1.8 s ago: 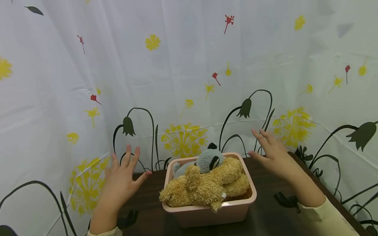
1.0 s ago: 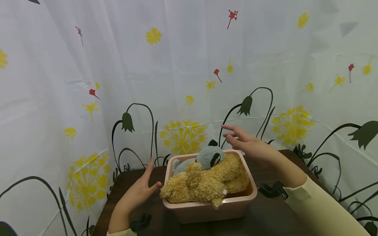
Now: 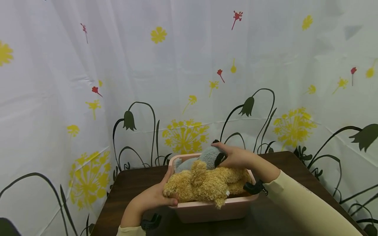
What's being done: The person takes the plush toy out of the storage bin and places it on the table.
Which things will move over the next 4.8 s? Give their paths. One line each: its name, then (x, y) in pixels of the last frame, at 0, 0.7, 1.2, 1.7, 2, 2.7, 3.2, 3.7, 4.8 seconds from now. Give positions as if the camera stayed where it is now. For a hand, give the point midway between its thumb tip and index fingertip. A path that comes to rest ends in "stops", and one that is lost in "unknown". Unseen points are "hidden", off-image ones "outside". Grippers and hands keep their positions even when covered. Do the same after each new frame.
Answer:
gray plush dog: (207, 158) (204, 156) (199, 152) (199, 141) (202, 137) (264, 113) (282, 127) (286, 139) (287, 155)
right hand: (205, 154) (201, 154) (205, 145) (205, 137) (210, 134) (273, 116) (287, 126) (290, 135) (289, 150)

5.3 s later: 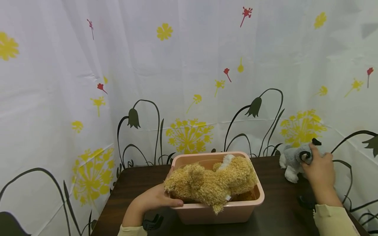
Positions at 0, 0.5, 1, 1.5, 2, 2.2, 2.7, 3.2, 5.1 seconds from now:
golden brown teddy bear: (211, 183) (211, 183) (211, 183) (211, 183) (211, 183) (211, 183) (211, 183) (199, 191) hidden
left hand: (171, 179) (171, 179) (171, 179) (172, 179) (172, 179) (172, 179) (174, 181) (176, 185) (171, 180)
right hand: (298, 152) (299, 150) (298, 151) (288, 143) (236, 115) (211, 111) (156, 152) (167, 181) unknown

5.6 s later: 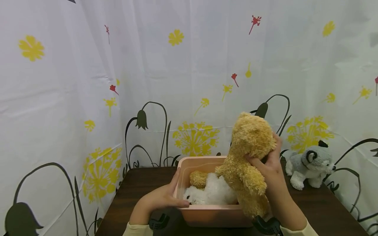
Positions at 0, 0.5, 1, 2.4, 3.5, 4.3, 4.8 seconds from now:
golden brown teddy bear: (246, 165) (292, 153) (289, 150) (270, 165) stops
right hand: (247, 140) (301, 152) (291, 148) (262, 164) (264, 166) (225, 132) (179, 157)

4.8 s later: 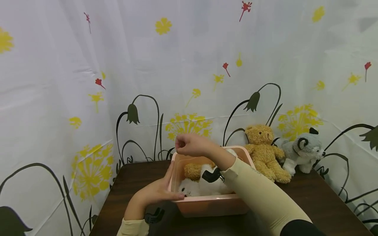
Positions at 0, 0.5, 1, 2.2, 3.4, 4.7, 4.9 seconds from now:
white teddy bear: (207, 186) (207, 186) (204, 190) (208, 189) (202, 173) (273, 148) (294, 148)
right hand: (172, 151) (174, 179) (180, 190) (179, 186) (179, 152) (276, 135) (303, 134)

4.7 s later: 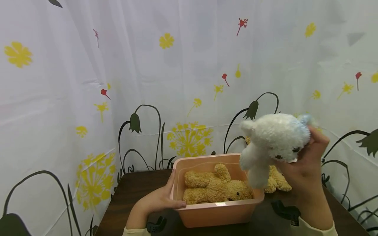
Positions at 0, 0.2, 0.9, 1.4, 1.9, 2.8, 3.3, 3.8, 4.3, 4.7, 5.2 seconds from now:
white teddy bear: (269, 147) (287, 149) (342, 179) (348, 192) (341, 199) (336, 203) (335, 202) (335, 206) stops
right hand: (274, 140) (299, 139) (340, 155) (342, 167) (323, 173) (311, 180) (312, 181) unknown

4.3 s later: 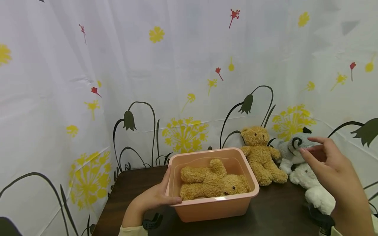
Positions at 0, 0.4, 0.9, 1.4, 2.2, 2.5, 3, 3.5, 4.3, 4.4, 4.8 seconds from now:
golden brown teddy bear: (214, 182) (214, 182) (214, 182) (214, 182) (208, 181) (209, 181) (210, 176) (220, 169) (287, 154) (293, 161) (287, 186)
right hand: (293, 142) (242, 125) (207, 154) (213, 179) (217, 184) (218, 177) (211, 162) (219, 152) (301, 142) (302, 146) (278, 160)

